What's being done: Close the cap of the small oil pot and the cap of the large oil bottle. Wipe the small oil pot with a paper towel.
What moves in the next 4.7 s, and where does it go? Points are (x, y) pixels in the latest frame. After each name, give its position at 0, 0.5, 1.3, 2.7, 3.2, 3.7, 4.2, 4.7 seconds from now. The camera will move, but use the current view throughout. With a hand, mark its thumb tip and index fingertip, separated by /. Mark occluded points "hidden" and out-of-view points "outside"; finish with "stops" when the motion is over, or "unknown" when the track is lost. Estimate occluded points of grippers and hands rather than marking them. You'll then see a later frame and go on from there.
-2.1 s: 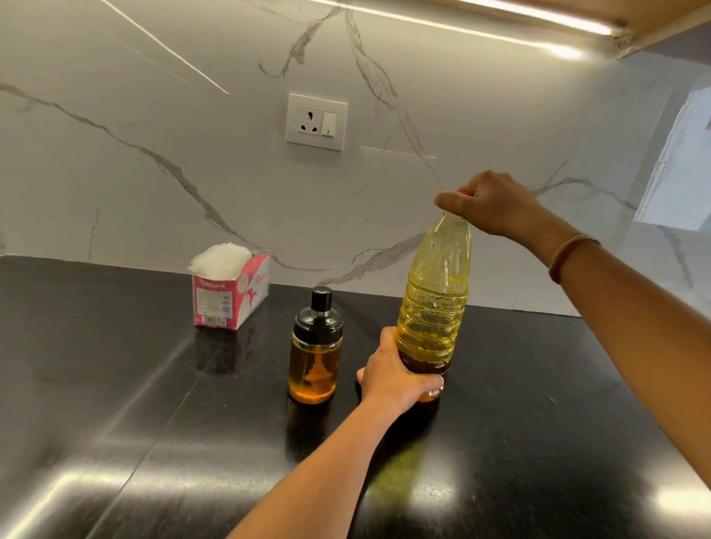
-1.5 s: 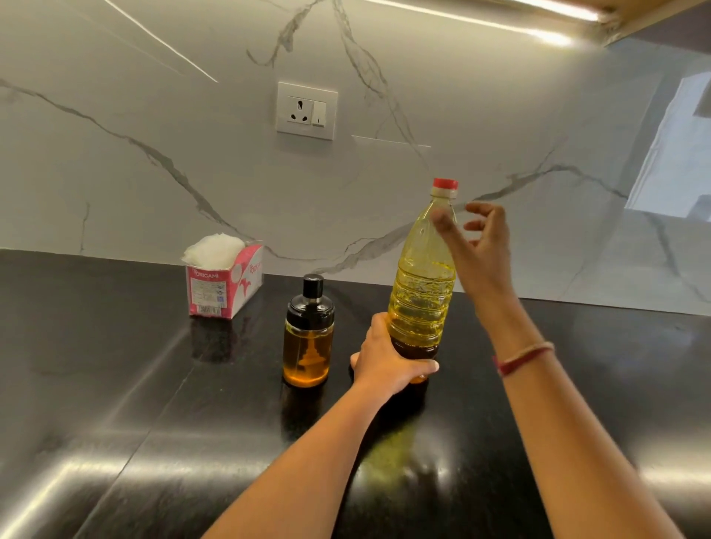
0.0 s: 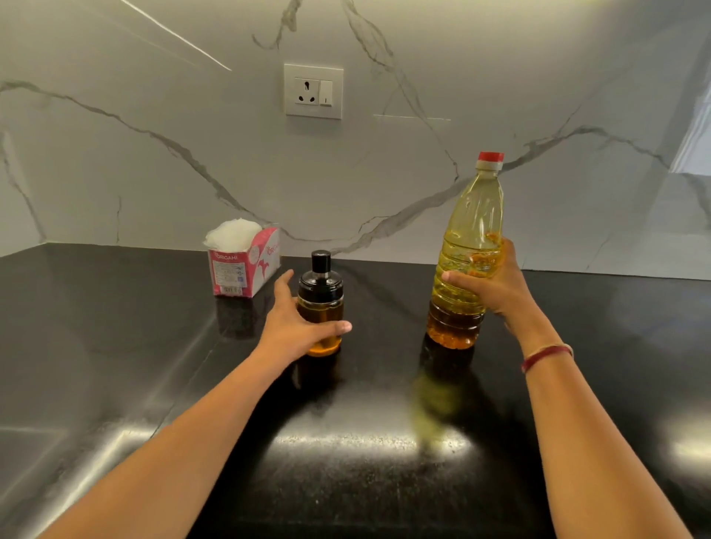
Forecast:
large oil bottle with red cap: (468, 258) (475, 241) stops
white paper towel: hidden hidden hidden (223, 230) (227, 229) (228, 229) (240, 230) (236, 238)
left hand: (349, 323)/(293, 267) (348, 314)/(311, 276) (286, 272)/(284, 274) (285, 266)/(288, 275) (286, 266)/(289, 276) (281, 266)/(287, 275) (269, 266)/(275, 271) (208, 246)/(208, 206)
right hand: (443, 275)/(483, 236) (482, 235)/(509, 213) (225, 167)/(230, 202) (220, 230)/(213, 226) (220, 228)/(220, 221) (221, 219)/(230, 226) (246, 226)/(243, 226) (257, 231)/(239, 231)

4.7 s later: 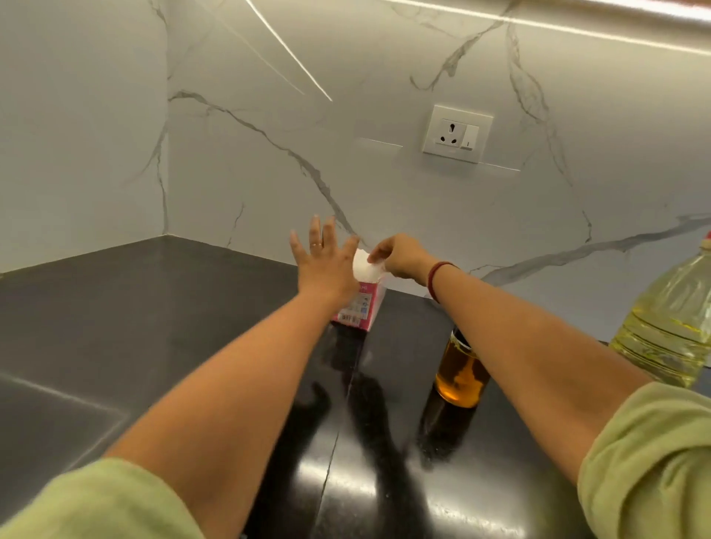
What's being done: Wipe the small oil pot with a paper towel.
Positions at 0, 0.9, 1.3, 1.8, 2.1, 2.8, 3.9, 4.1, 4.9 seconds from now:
small glass oil pot with black lid: (462, 369) (462, 369) (462, 369) (462, 369) (462, 369) (479, 356) (525, 385) stops
white paper towel: (368, 267) (389, 261) (434, 233) (446, 246) (476, 259) (572, 287) (543, 306) (539, 310) (530, 304)
left hand: (347, 272)/(353, 232) (326, 282)/(337, 266) (329, 279)/(336, 258) (332, 278)/(351, 275) (332, 267)/(360, 250) (505, 363)/(471, 329) (528, 345)/(530, 353) (527, 345)/(533, 351) (528, 345)/(539, 356)
right hand: (392, 264)/(371, 260) (411, 242)/(409, 244) (462, 207)/(452, 200) (481, 210)/(467, 199) (503, 209)/(502, 205) (585, 300)/(571, 285) (567, 314)/(555, 283) (557, 320)/(548, 281) (553, 322)/(552, 272)

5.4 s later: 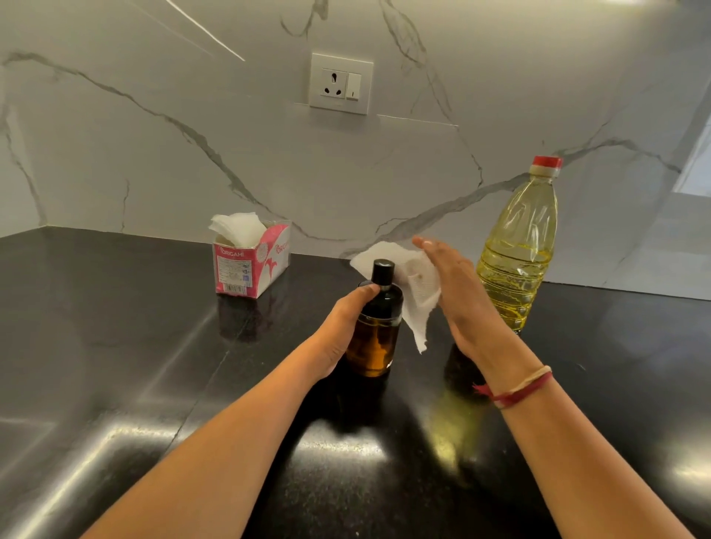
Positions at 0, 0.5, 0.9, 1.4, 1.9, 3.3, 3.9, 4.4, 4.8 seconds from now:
white paper towel: (410, 280) (392, 263) (387, 259) (405, 275) (390, 262) (428, 264) (389, 253) (414, 273) (415, 279)
right hand: (422, 240)/(407, 234) (427, 231)/(385, 259) (428, 232)/(378, 261) (455, 231)/(381, 274) (436, 235)/(370, 270) (438, 239)/(450, 234) (434, 223)/(380, 235) (461, 223)/(396, 237) (414, 259)/(399, 257)

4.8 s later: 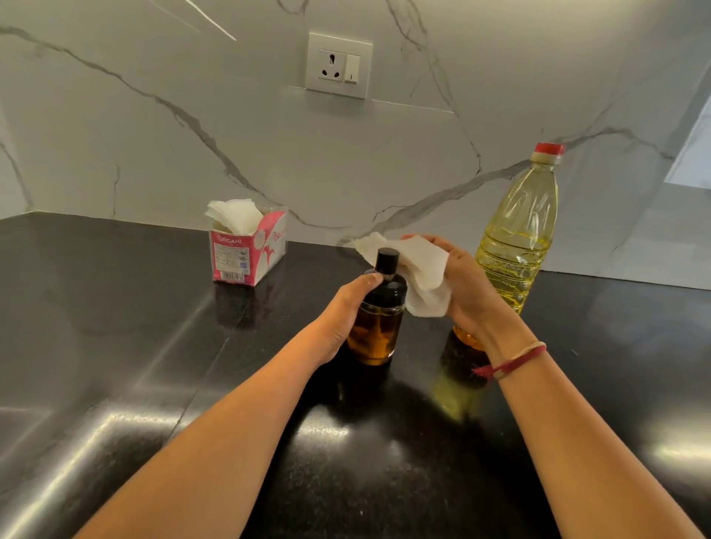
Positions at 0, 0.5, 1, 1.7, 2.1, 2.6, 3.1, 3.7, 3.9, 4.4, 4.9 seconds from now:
small glass oil pot with black lid: (378, 311) (374, 336) (378, 311) (378, 312) (376, 313) (374, 336) (376, 333) (380, 313) stops
white paper towel: (416, 267) (350, 277) (423, 215) (374, 245) (420, 261) (361, 274) (364, 273) (441, 205) (383, 241) (443, 309) (406, 304)
left hand: (389, 274)/(403, 279) (370, 299)/(365, 294) (390, 276)/(400, 285) (386, 275)/(397, 284) (384, 275)/(399, 283) (386, 290)/(386, 289) (398, 289)/(389, 283) (393, 278)/(402, 286) (394, 276)/(407, 284) (389, 275)/(401, 286) (391, 277)/(402, 288)
right hand: (414, 246)/(399, 245) (354, 258)/(368, 243) (456, 214)/(455, 211) (432, 208)/(377, 229) (449, 222)/(402, 243) (363, 257)/(372, 231) (376, 243)/(376, 237) (463, 196)/(461, 194) (398, 230)/(389, 229) (409, 266)/(403, 246) (390, 273)/(381, 264)

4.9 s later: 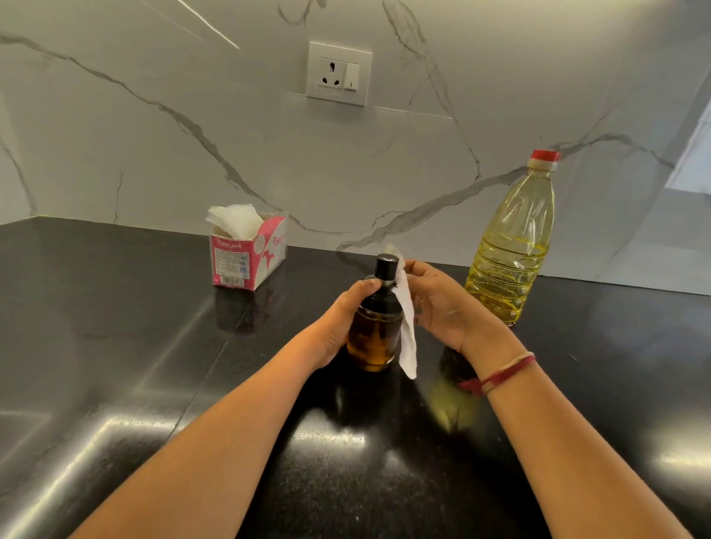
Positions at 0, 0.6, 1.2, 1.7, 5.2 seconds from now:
left hand: (388, 282)/(401, 292) (385, 283)/(400, 300) (385, 283)/(401, 308) (384, 283)/(394, 298) (384, 276)/(391, 286)
right hand: (388, 278)/(379, 269) (391, 270)/(369, 277) stops

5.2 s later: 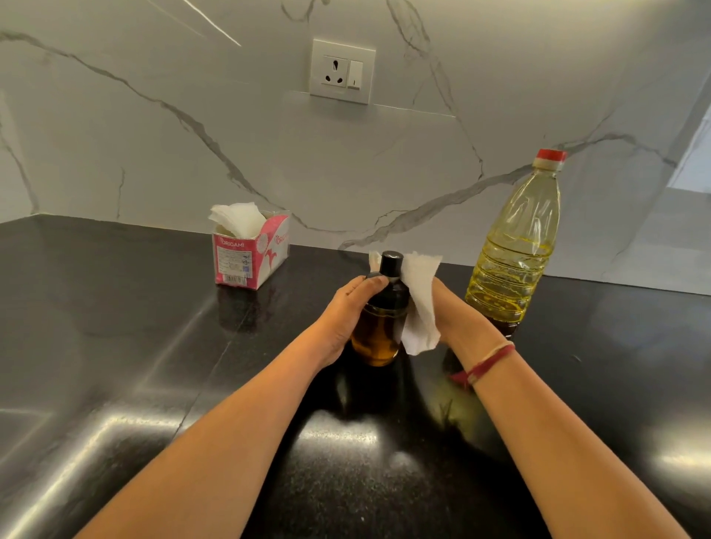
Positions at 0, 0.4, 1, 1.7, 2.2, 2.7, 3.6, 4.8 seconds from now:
small glass oil pot with black lid: (381, 312) (382, 312) (384, 312) (383, 314) (377, 334) (387, 313) (388, 313) (384, 322)
white paper towel: hidden (420, 313) (416, 308) (412, 314) (363, 289) (425, 342) (413, 294) (358, 293)
left hand: (389, 276)/(394, 286) (393, 275)/(397, 284) (397, 279)/(393, 285) (397, 284)/(385, 278) (399, 329)/(397, 313) (413, 344)/(406, 291) (404, 346)/(404, 306) (395, 340)/(402, 323)

